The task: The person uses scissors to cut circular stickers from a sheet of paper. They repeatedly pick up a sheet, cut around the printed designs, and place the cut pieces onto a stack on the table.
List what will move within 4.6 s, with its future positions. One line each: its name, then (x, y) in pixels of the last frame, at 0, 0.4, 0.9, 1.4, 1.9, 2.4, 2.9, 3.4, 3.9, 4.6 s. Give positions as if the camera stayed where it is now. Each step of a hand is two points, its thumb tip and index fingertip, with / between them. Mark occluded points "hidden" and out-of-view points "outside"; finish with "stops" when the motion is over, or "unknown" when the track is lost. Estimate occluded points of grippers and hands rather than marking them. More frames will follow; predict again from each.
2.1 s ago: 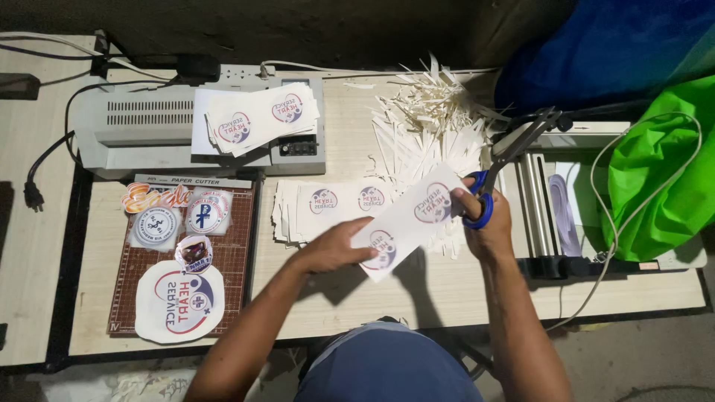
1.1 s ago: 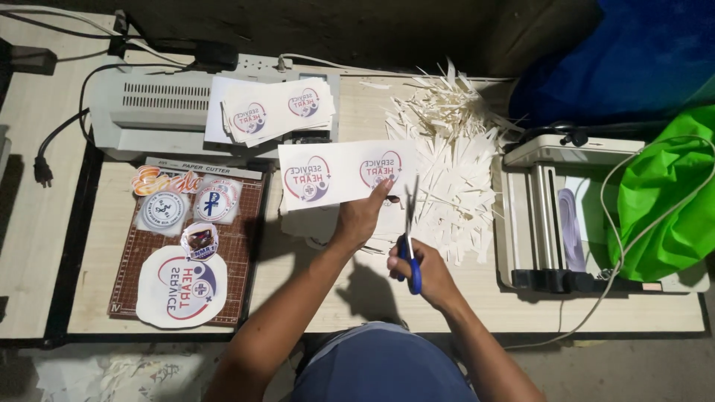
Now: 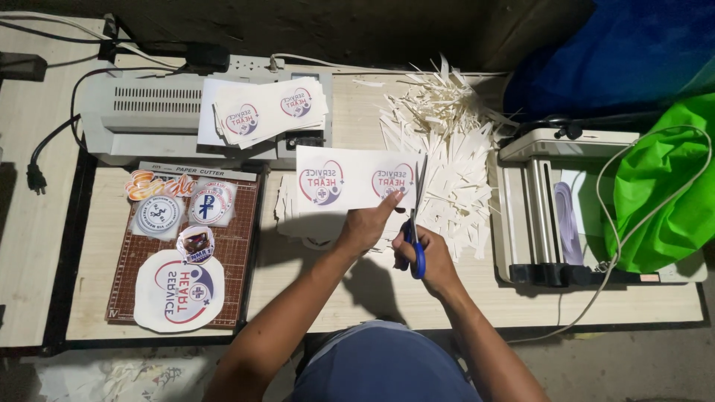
blue-handled scissors: (413, 221) (423, 219) (453, 199) (408, 232) (398, 232) (400, 230) (407, 218) (410, 219) (420, 208) (431, 203)
white sheet with two heart logos: (356, 180) (370, 179) (400, 175) (375, 137) (375, 133) (377, 133) (389, 146) (392, 151) (398, 162) (408, 178)
left hand: (399, 195)/(399, 191) (407, 197)/(405, 194) (402, 214)/(403, 208) (380, 183)/(373, 166) (379, 179)/(372, 164) (381, 181)/(372, 161) (387, 193)/(384, 176) (388, 198)/(386, 181) (395, 211)/(395, 195) (401, 227)/(404, 210)
right hand: (394, 242)/(396, 247) (401, 236)/(407, 244) (421, 223)/(428, 221) (389, 255)/(390, 250) (380, 254)/(383, 257) (380, 252)/(385, 258) (386, 238)/(390, 246) (388, 237)/(391, 245) (396, 221)/(396, 231) (410, 212)/(402, 212)

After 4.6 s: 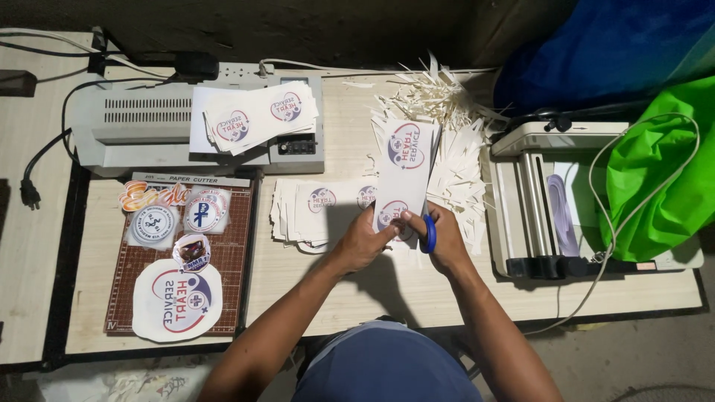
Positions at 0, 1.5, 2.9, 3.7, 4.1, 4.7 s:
blue-handled scissors: (427, 203) (442, 208) (418, 231) (421, 235) (456, 219) (471, 179)
white sheet with two heart logos: (402, 179) (326, 169) (259, 120) stops
white sheet with two heart logos: (341, 204) (341, 204) (341, 204) (353, 207) (380, 218) (399, 228)
left hand: (398, 228)/(400, 211) (288, 181)/(292, 178) (312, 201)/(296, 186) (333, 194)/(333, 187) (333, 198)/(331, 193) (371, 267)/(370, 245)
right hand: (405, 213)/(398, 212) (423, 222)/(422, 221) (400, 249)/(401, 252) (403, 251)/(402, 252) (434, 232)/(433, 231) (449, 202)/(452, 192)

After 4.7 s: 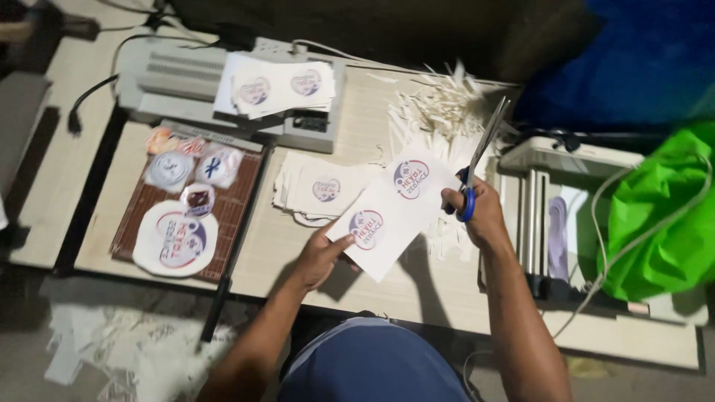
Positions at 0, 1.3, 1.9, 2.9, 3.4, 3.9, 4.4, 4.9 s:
blue-handled scissors: (470, 173) (378, 247) (394, 237) (399, 229) (396, 231) (395, 234) (396, 228) (396, 226)
white sheet with two heart logos: (391, 210) (387, 127) (394, 146) (390, 168) (385, 168) (382, 165) (389, 160) (387, 158)
left hand: (353, 238)/(360, 219) (357, 192)/(364, 185) (377, 184)/(380, 173) (380, 206)/(380, 193) (368, 174)/(364, 153) (369, 179)/(351, 136) (368, 176)/(368, 166) (368, 178)/(371, 168)
right hand: (444, 192)/(449, 184) (354, 268)/(360, 264) (373, 254)/(373, 261) (378, 250)/(381, 257) (376, 252)/(381, 256) (373, 257)/(381, 255) (376, 248)/(377, 253) (375, 246)/(379, 254)

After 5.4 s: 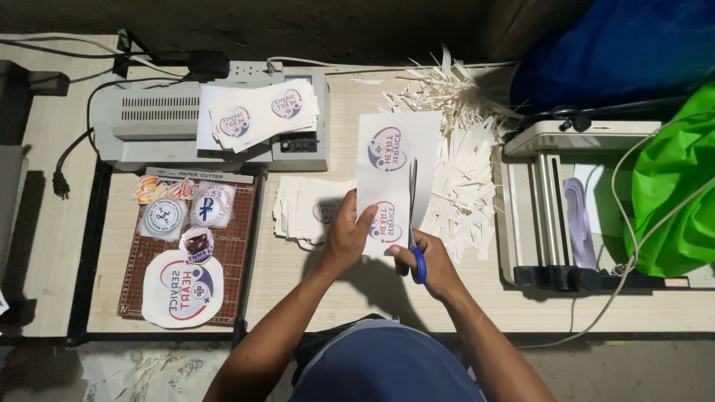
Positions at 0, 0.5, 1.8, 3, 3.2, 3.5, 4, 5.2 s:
blue-handled scissors: (412, 226) (414, 225) (441, 209) (403, 248) (398, 241) (399, 235) (407, 232) (427, 211)
white sheet with two heart logos: (394, 182) (393, 182) (409, 208) (331, 189) (329, 188) (332, 190) (344, 191) (381, 159)
left hand: (374, 207)/(377, 192) (377, 206)/(378, 192) (394, 226)/(396, 204) (378, 191)/(375, 180) (379, 191)/(376, 183) (381, 192)/(380, 184) (391, 200)/(392, 194) (389, 206)/(382, 196)
right hand: (392, 247)/(392, 252) (389, 244)/(391, 249) (420, 223)/(418, 230) (385, 268)/(387, 265) (380, 267)/(384, 264) (381, 258)/(385, 263) (387, 254)/(392, 259) (407, 228)/(409, 228)

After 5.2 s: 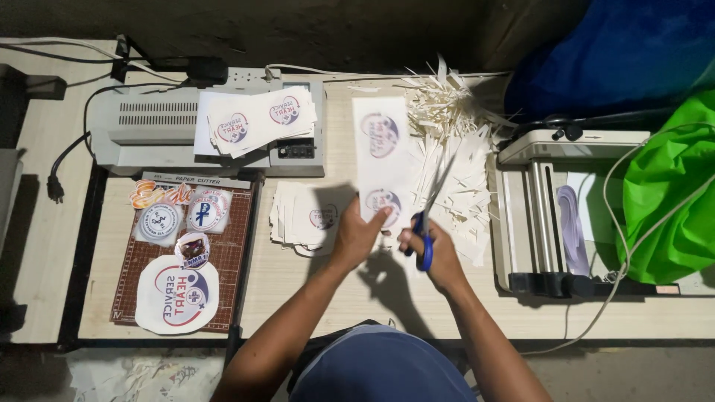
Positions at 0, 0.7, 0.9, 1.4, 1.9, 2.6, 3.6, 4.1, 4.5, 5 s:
blue-handled scissors: (427, 214) (397, 243) (397, 240) (402, 234) (404, 229) (415, 220) (427, 210) (496, 173) (461, 193) (401, 238)
white sheet with two heart logos: (381, 163) (369, 141) (367, 140) (377, 154) (378, 159) (389, 173) (401, 185) (409, 214) (382, 198) (328, 195)
left hand: (389, 210)/(382, 200) (376, 192)/(370, 178) (376, 192)/(371, 178) (382, 204)/(378, 188) (384, 208)/(380, 193) (390, 223)/(388, 204) (400, 233)/(397, 215) (377, 245)/(371, 211) (370, 224)/(372, 210) (372, 195)/(371, 186)
right hand: (407, 231)/(409, 231) (379, 267)/(384, 271) (380, 265)/(388, 273) (383, 259)/(387, 263) (383, 250)/(391, 261) (390, 235)/(390, 242) (403, 212)/(401, 219) (461, 191)/(467, 183) (426, 211)/(428, 212) (382, 261)/(385, 256)

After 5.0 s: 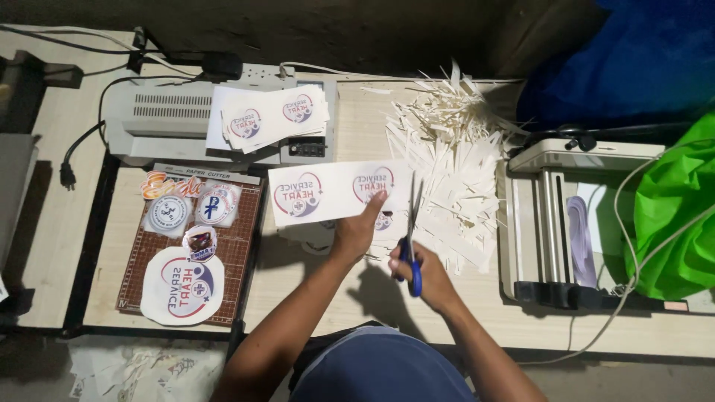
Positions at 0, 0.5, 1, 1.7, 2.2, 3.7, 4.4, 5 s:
blue-handled scissors: (410, 239) (401, 241) (408, 242) (431, 231) (468, 218) (435, 228) (428, 234) (428, 234)
white sheet with two heart logos: (340, 192) (339, 193) (348, 187) (372, 198) (391, 207) (269, 107) stops
white sheet with two heart logos: (328, 232) (328, 232) (328, 232) (328, 232) (328, 232) (328, 232) (346, 199) (354, 199)
left hand: (384, 194)/(383, 186) (388, 192)/(385, 182) (393, 195)/(390, 186) (415, 213)/(412, 209) (370, 210)/(370, 203) (295, 182)/(289, 178) (322, 204)/(309, 199) (314, 199)/(308, 206)
right hand: (391, 261)/(393, 256) (382, 265)/(387, 268) (388, 264)/(392, 269) (407, 251)/(409, 258) (438, 230)/(443, 226) (415, 244)/(413, 244) (408, 250)/(408, 252) (407, 251)/(407, 253)

